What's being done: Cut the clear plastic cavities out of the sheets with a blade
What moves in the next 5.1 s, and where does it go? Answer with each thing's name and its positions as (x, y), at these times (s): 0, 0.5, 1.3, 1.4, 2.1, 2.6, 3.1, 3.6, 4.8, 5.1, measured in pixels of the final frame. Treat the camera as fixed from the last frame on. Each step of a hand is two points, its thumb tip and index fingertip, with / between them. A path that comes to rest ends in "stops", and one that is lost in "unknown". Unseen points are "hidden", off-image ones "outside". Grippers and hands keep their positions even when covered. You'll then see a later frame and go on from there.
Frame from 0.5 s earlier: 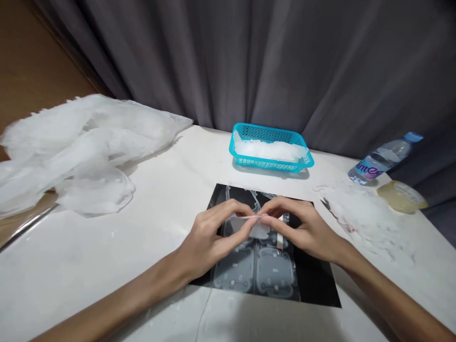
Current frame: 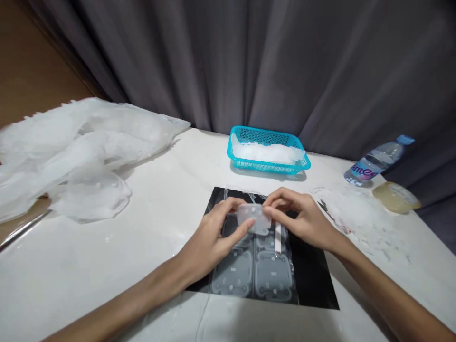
white craft blade: (278, 234) (278, 234) (278, 234) (278, 234) (280, 228) (295, 233) (311, 251) (337, 256) (313, 260) (315, 270)
clear plastic cavity piece: (254, 219) (268, 145) (261, 147) (260, 150) hidden hidden hidden hidden hidden hidden
left hand: (251, 224)/(248, 214) (257, 254)/(258, 223) (250, 247)/(256, 218) (251, 249)/(256, 220) (253, 243)/(250, 218) (267, 241)/(270, 227) (267, 246)/(274, 226) (265, 246)/(273, 210) (270, 249)/(272, 215) (270, 249)/(273, 218)
right hand: (266, 210)/(267, 210) (268, 133)/(277, 140) (267, 140)/(271, 144) (268, 144)/(273, 147) (272, 211)/(269, 198) (279, 214)/(265, 202) (309, 234)/(301, 223) (303, 243)/(277, 238) (283, 252)/(274, 250) (284, 251)/(274, 252)

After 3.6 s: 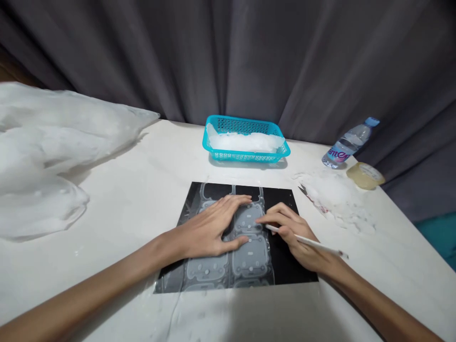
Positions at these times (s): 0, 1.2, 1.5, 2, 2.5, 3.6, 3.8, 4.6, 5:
white craft blade: (308, 242) (290, 248) (292, 257) (292, 258) (303, 215) (286, 242) stops
clear plastic cavity piece: (249, 218) (249, 218) (249, 218) (249, 218) (258, 200) (247, 209) (249, 214) (244, 199) (235, 222)
left hand: (248, 239)/(254, 202) (252, 242)/(254, 207) (252, 242)/(255, 210) (253, 242)/(255, 207) (251, 242)/(251, 186) (261, 213)/(257, 206) (261, 217)/(256, 216) (249, 201)/(246, 195) (239, 213)/(234, 204)
right hand: (281, 232)/(258, 230) (264, 243)/(256, 242) (266, 242)/(256, 244) (261, 241)/(251, 231) (275, 196)/(266, 195) (265, 220)/(260, 221) (266, 223)/(260, 224) (275, 216)/(269, 197) (262, 211)/(255, 207)

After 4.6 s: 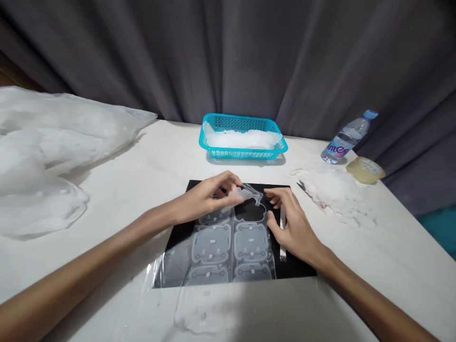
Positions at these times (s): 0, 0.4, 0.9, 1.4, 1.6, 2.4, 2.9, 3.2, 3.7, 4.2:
clear plastic cavity piece: (239, 195) (231, 218) (236, 222) (241, 223) (237, 226) (236, 220) (237, 218) (236, 218) (235, 218) (230, 229)
left hand: (244, 197)/(242, 191) (234, 210)/(230, 200) (238, 208)/(227, 211) (237, 211)/(229, 218) (233, 213)/(225, 218) (249, 211)/(235, 220) (250, 213)/(246, 216) (249, 215)/(245, 216) (251, 215)/(247, 217) (248, 231)/(239, 232)
right hand: (271, 211)/(265, 193) (257, 207)/(250, 203) (225, 203)/(234, 204) (234, 196)/(239, 197) (229, 200)/(234, 201) (248, 210)/(250, 214) (250, 212)/(250, 217) (249, 214)/(250, 219) (250, 215)/(250, 218) (256, 206)/(254, 209)

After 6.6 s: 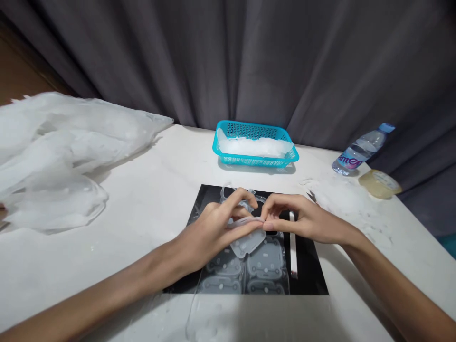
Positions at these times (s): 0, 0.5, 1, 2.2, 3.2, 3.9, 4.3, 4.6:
clear plastic cavity piece: (247, 237) (256, 248) (261, 241) (260, 229) (258, 229) (258, 230) (258, 230) (247, 246)
left hand: (262, 224)/(255, 214) (272, 245)/(270, 229) (273, 240)/(269, 232) (235, 231)/(233, 210) (233, 229)/(229, 202) (233, 229)/(228, 200) (232, 228)/(230, 202) (245, 244)/(247, 234)
right hand: (264, 227)/(264, 227) (276, 239)/(271, 230) (280, 237)/(275, 235) (276, 230)/(272, 225) (270, 229)/(264, 225) (269, 231)/(262, 226) (274, 229)/(268, 227) (267, 244)/(263, 242)

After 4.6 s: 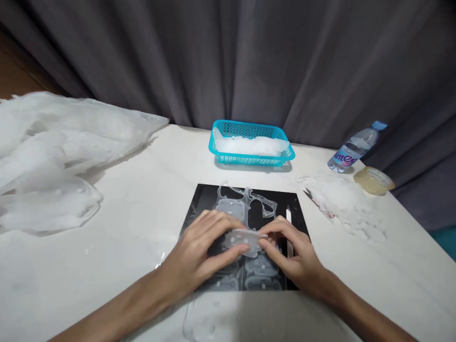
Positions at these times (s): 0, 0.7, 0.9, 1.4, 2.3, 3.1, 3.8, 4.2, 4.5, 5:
white craft blade: (290, 238) (290, 238) (290, 238) (290, 238) (290, 238) (277, 227) (271, 245) (265, 241) (268, 243) (264, 248)
clear plastic cavity piece: (244, 243) (245, 247) (243, 250) (239, 257) hidden hidden hidden hidden hidden hidden
left hand: (241, 242)/(243, 232) (239, 252)/(245, 253) (239, 250)/(245, 252) (235, 248)/(239, 242) (232, 240)/(231, 216) (224, 240)/(228, 200) (224, 248)/(230, 208) (225, 245)/(232, 209) (224, 245)/(231, 207) (225, 246)/(232, 211)
right hand: (264, 241)/(259, 239) (265, 246)/(259, 244) (263, 246)/(259, 246) (262, 246)/(258, 249) (363, 181)/(370, 182) (292, 220)/(277, 202) (251, 223)/(236, 221) (232, 236)/(234, 235) (233, 238)/(235, 241) (235, 242)/(232, 244)

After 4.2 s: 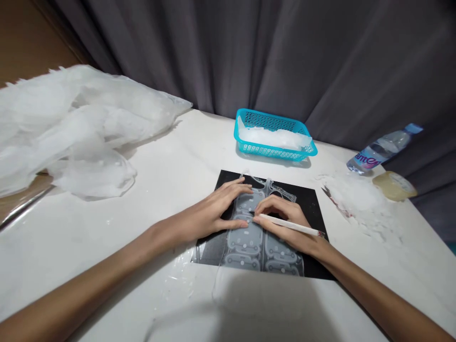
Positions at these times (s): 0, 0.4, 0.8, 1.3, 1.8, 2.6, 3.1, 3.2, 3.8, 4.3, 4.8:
white craft blade: (289, 225) (291, 228) (287, 232) (289, 243) (290, 239) (285, 237) (283, 240) (281, 240) (321, 173) (334, 187) (303, 236)
clear plastic cavity piece: (249, 201) (249, 201) (249, 201) (249, 201) (249, 201) (249, 201) (249, 201) (249, 201) (284, 168) (248, 196) (240, 201)
left hand: (249, 225)/(255, 194) (247, 225)/(254, 192) (248, 226)/(254, 196) (249, 226)/(255, 195) (249, 226)/(252, 204) (250, 226)/(253, 203) (248, 228)/(254, 204) (249, 228)/(254, 204) (250, 224)/(250, 183) (259, 197)/(251, 204) (254, 199)/(241, 194)
right hand: (257, 218)/(258, 217) (257, 220)/(257, 222) (258, 224)/(255, 225) (263, 227)/(257, 226) (260, 226)/(257, 227) (257, 225)/(253, 225) (256, 227)/(253, 227) (255, 224)/(252, 225) (294, 162)/(300, 145) (286, 185)/(282, 182) (261, 208)/(260, 185)

